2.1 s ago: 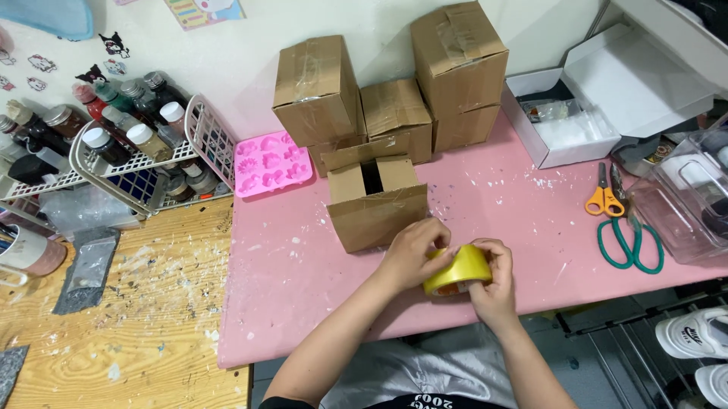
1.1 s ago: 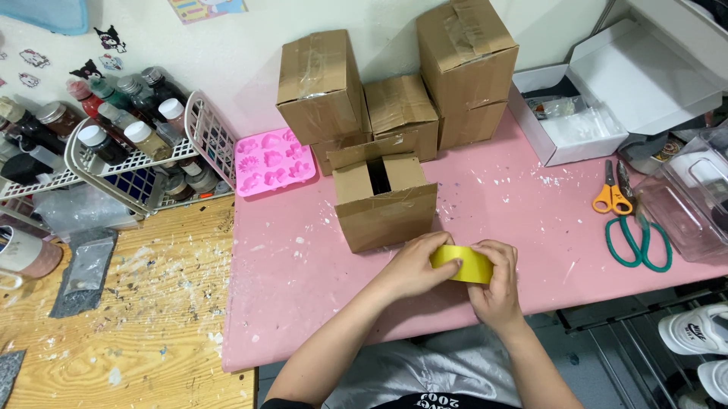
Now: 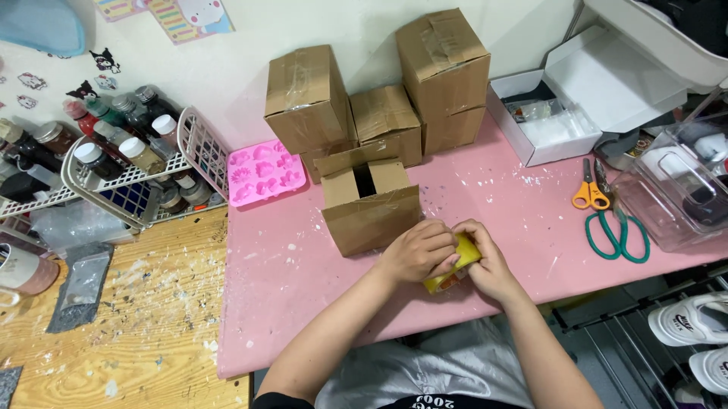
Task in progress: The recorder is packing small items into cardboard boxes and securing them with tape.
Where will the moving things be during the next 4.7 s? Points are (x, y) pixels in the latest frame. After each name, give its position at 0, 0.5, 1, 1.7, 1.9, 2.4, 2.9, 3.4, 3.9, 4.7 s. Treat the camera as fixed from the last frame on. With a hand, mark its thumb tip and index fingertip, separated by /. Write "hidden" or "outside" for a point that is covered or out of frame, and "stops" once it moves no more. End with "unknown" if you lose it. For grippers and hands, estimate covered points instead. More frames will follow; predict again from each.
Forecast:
yellowish packing tape roll: (453, 264) (453, 263) (451, 263) (451, 262) (455, 252) (463, 252) (460, 249) (458, 246) (460, 250) (477, 245)
left hand: (458, 258)/(451, 253) (452, 262)/(454, 252) (448, 258)/(450, 245) (446, 248)/(439, 240) (455, 256)/(432, 240) (450, 245)/(442, 242) (442, 237)/(436, 238) (452, 249)/(429, 210) (450, 249)/(433, 227) (495, 277)/(474, 252)
right hand: (466, 261)/(456, 232) (468, 262)/(458, 236) (470, 264)/(459, 235) (472, 265)/(461, 234) (466, 262)/(468, 235) (471, 261)/(470, 237) (472, 257)/(472, 233) (470, 255)/(473, 232) (473, 258)/(473, 235) (493, 248)/(489, 227)

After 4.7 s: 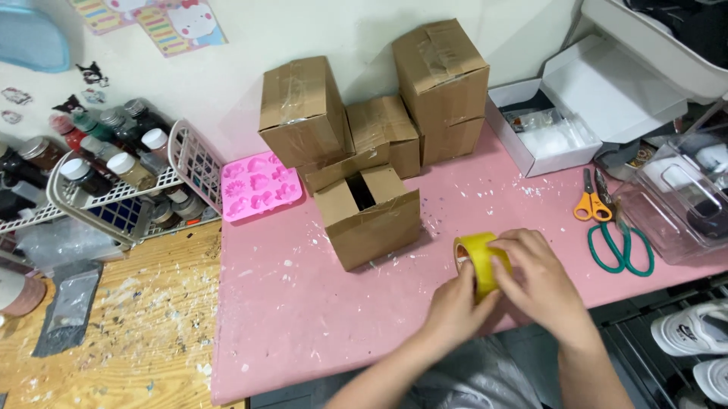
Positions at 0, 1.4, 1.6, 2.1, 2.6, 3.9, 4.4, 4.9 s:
left hand: (498, 294)/(476, 268) (510, 284)/(486, 266) (509, 283)/(485, 268) (510, 283)/(484, 269) (512, 278)/(483, 271) stops
right hand: (497, 265)/(492, 245) (479, 257)/(484, 247) (477, 254)/(480, 244) (487, 246)/(488, 231) (501, 253)/(490, 240) (501, 251)/(493, 241) (498, 254)/(503, 248) (512, 263)/(500, 230)

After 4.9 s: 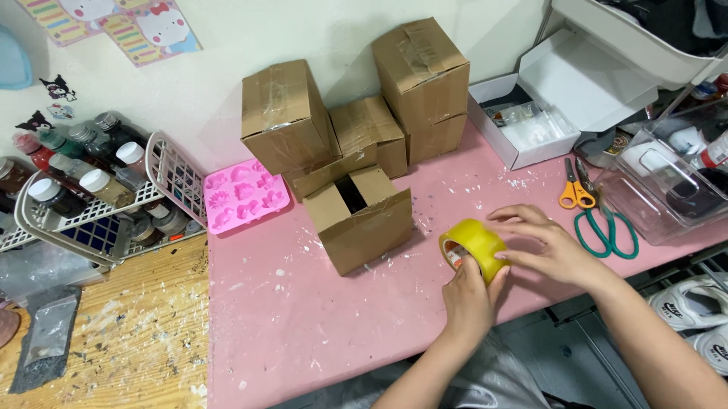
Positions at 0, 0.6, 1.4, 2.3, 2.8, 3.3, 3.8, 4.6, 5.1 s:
yellowish packing tape roll: (474, 251) (467, 249) (463, 252) (370, 267) (227, 300) (234, 326) (220, 326) stops
strip of clear tape: hidden hidden hidden (493, 281) (466, 266) (438, 250) (409, 233) (345, 228) (336, 194)
left hand: (507, 271)/(480, 265) (499, 266)/(472, 261) (449, 250)/(466, 229) (321, 248)/(346, 226) (237, 289)/(248, 275) (303, 278)/(262, 264) (403, 250)/(437, 251) (307, 259)/(312, 249) (292, 202)/(301, 207)
right hand: (504, 257)/(491, 225) (497, 267)/(499, 258) (498, 287)/(499, 285) (612, 322)/(604, 322) (666, 234)/(651, 239) (473, 255)/(479, 214) (420, 250)/(418, 218) (396, 193)/(397, 187) (372, 187)/(374, 182)

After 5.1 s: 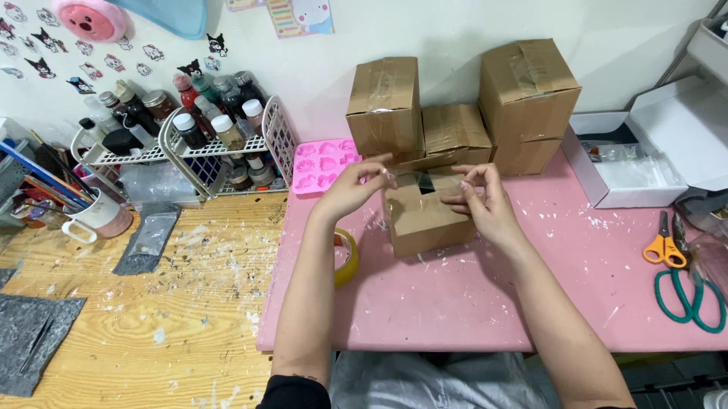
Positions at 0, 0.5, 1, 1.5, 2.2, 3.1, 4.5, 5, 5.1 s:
small cardboard box: (429, 209) (431, 210) (434, 206) (433, 204) (429, 197) (424, 202) (431, 204) (455, 212) (456, 213)
strip of clear tape: (428, 181) (431, 190) (434, 186) (436, 187) (432, 181) (423, 188) (430, 191) (454, 200) (455, 200)
left hand: (386, 178)/(391, 185) (397, 194)/(395, 208) (402, 194)/(399, 200) (407, 195)/(400, 203) (408, 187)/(400, 194) (382, 188)/(384, 191) (382, 200)/(377, 205) (398, 211)/(402, 219) (409, 225)/(411, 237)
right hand: (464, 182)/(467, 179) (469, 171)/(471, 170) (471, 167)/(472, 167) (471, 169)/(471, 170) (468, 163)/(470, 166) (465, 183)/(462, 183) (474, 187)/(473, 184) (501, 189)/(498, 190) (495, 188)/(501, 182)

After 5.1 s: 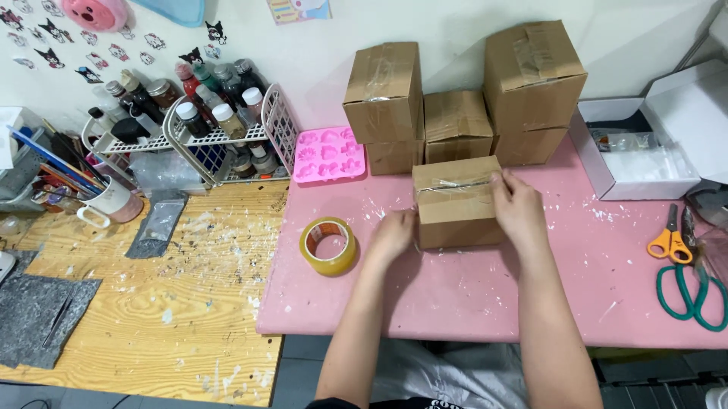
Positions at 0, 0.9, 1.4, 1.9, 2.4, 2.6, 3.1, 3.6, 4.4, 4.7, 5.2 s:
yellowish packing tape roll: (329, 247) (329, 247) (329, 247) (329, 247) (329, 247) (329, 247) (323, 243) (388, 235) (603, 242) (622, 246) (630, 239)
small cardboard box: (458, 202) (467, 197) (467, 198) (453, 210) (454, 207) (451, 208) (444, 208) (450, 199) (458, 197) (449, 223) (450, 223)
strip of clear tape: (457, 189) (467, 184) (466, 184) (451, 198) (454, 195) (451, 196) (446, 198) (451, 185) (462, 179) (452, 208) (458, 207)
left hand: (411, 214)/(413, 226) (438, 179)/(427, 212) (430, 185)/(426, 193) (417, 172)/(361, 165) (387, 151)/(358, 129) (387, 159)/(354, 141) (343, 267)/(338, 251) (384, 279)/(377, 261) (457, 223)/(458, 194) (429, 231)/(441, 214) (438, 238)/(452, 217)
right hand: (499, 177)/(507, 170) (452, 212)/(452, 189) (439, 207)/(444, 187) (459, 203)/(464, 174) (465, 199)/(465, 174) (456, 206)/(471, 167) (458, 203)/(460, 169) (524, 165)/(534, 139) (575, 265)/(630, 210) (590, 258)/(633, 225) (490, 203)/(490, 195)

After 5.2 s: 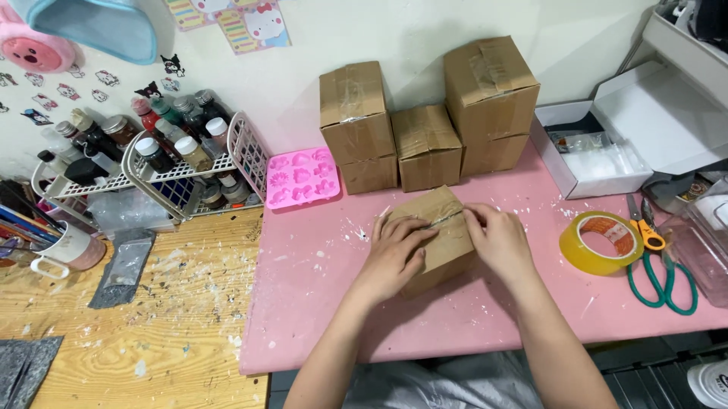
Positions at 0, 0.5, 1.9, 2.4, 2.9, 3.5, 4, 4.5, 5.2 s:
small cardboard box: (432, 239) (426, 237) (436, 243) (428, 100) (417, 90) (417, 90) (431, 166) (419, 173) (419, 173)
small cardboard box: (356, 110) (356, 110) (356, 110) (356, 110) (356, 110) (356, 119) (351, 182) (333, 186) (333, 186)
small cardboard box: (369, 174) (369, 174) (369, 174) (369, 174) (369, 174) (365, 181) (364, 245) (350, 251) (350, 251)
small cardboard box: (427, 147) (427, 147) (427, 147) (427, 147) (427, 147) (427, 147) (430, 233) (422, 244) (422, 244)
larger cardboard box: (490, 89) (490, 89) (490, 89) (490, 89) (490, 89) (494, 91) (514, 152) (497, 158) (497, 158)
larger cardboard box: (493, 156) (493, 156) (493, 156) (493, 156) (493, 156) (486, 155) (504, 218) (492, 226) (492, 226)
strip of clear tape: (438, 222) (432, 220) (437, 226) (426, 81) (417, 69) (417, 69) (430, 147) (418, 155) (418, 155)
left hand: (422, 254)/(433, 231) (424, 261)/(432, 228) (372, 206)/(377, 184) (352, 199)/(345, 180) (345, 188)/(327, 172) (318, 142)/(333, 143) (304, 211)/(313, 190) (324, 218)/(306, 184) (389, 225)/(380, 189)
right hand: (467, 214)/(467, 206) (453, 202)/(467, 217) (459, 288)/(468, 227) (399, 139)/(444, 92) (430, 111)/(472, 65) (549, 94)/(519, 98) (582, 158)/(539, 163) (519, 152)/(515, 126) (487, 177)/(489, 144)

